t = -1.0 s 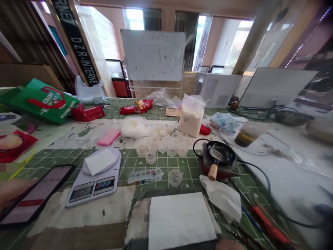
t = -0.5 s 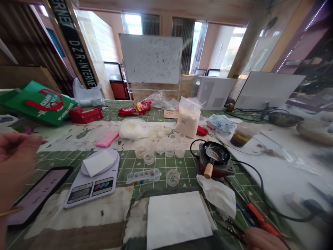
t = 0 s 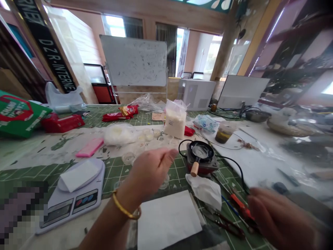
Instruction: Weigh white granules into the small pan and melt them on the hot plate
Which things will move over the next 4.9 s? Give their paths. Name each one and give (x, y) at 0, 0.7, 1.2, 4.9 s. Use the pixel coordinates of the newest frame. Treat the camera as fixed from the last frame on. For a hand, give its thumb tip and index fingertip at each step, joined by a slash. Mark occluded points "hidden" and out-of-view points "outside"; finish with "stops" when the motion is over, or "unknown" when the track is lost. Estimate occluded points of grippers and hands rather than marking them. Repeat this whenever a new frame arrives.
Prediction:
small black pan with wooden handle: (201, 151) (201, 151) (201, 152) (120, 166)
left hand: (174, 151)/(163, 172) (177, 158)/(173, 173) (201, 162)/(200, 175) (104, 190)/(114, 199)
right hand: (248, 197)/(256, 219) (194, 104)/(195, 106) (183, 104)/(185, 104) unknown

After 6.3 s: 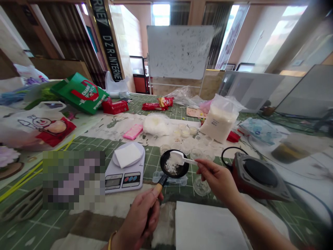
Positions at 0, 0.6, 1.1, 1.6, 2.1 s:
small black pan with wooden handle: (174, 164) (172, 164) (146, 164) (124, 157) (123, 157)
white plastic scoop: (180, 158) (180, 154) (154, 154) (147, 149) (126, 155)
left hand: (159, 187)/(163, 200) (155, 187)/(159, 200) (119, 188)/(125, 203) (99, 175)/(102, 184) (97, 174)/(101, 182)
right hand: (198, 165)/(194, 162) (198, 160)/(195, 158) (174, 157)/(172, 156) (164, 152)/(163, 152) (142, 155)/(138, 152)

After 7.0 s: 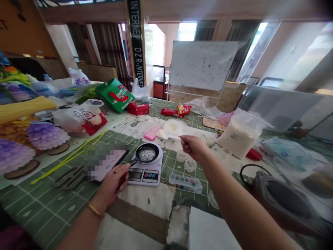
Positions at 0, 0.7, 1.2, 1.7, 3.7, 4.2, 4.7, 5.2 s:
small black pan with wooden handle: (147, 153) (147, 153) (147, 153) (147, 154) hidden hidden (177, 158) (282, 188)
white plastic scoop: (165, 135) (153, 148) (152, 148) (150, 148) hidden hidden hidden hidden
right hand: (180, 137)/(181, 139) (166, 147)/(164, 148) (165, 146)/(162, 146) (165, 147)/(162, 146) (288, 113)/(286, 117) outside/(322, 231) outside outside

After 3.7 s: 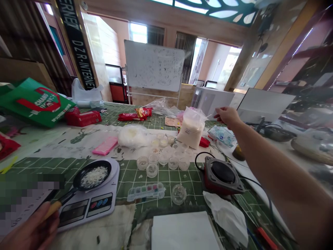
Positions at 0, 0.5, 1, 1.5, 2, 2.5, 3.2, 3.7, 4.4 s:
small black pan with wooden handle: hidden hidden (124, 174) (215, 169) (227, 170) stops
crumpled white tissue: (228, 217) (228, 217) (228, 217) (228, 217) (228, 217) (228, 217) (223, 207) (223, 230) (206, 247)
right hand: (215, 109)/(215, 112) (243, 196)/(239, 195) outside outside outside/(193, 243) outside/(194, 245) (226, 229)/(222, 231) (236, 224)/(231, 224) outside/(209, 236)

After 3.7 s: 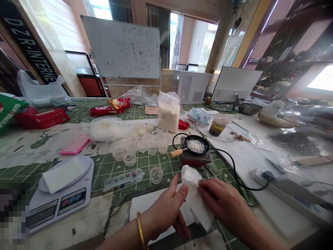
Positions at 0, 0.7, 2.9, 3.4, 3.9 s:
crumpled white tissue: (196, 194) (182, 211) (208, 192) stops
left hand: (189, 187)/(183, 180) (195, 218)/(196, 223) unknown
right hand: (199, 187)/(196, 188) (192, 217)/(180, 202) (263, 175)/(266, 173) (256, 169)/(260, 169) (256, 170)/(263, 170)

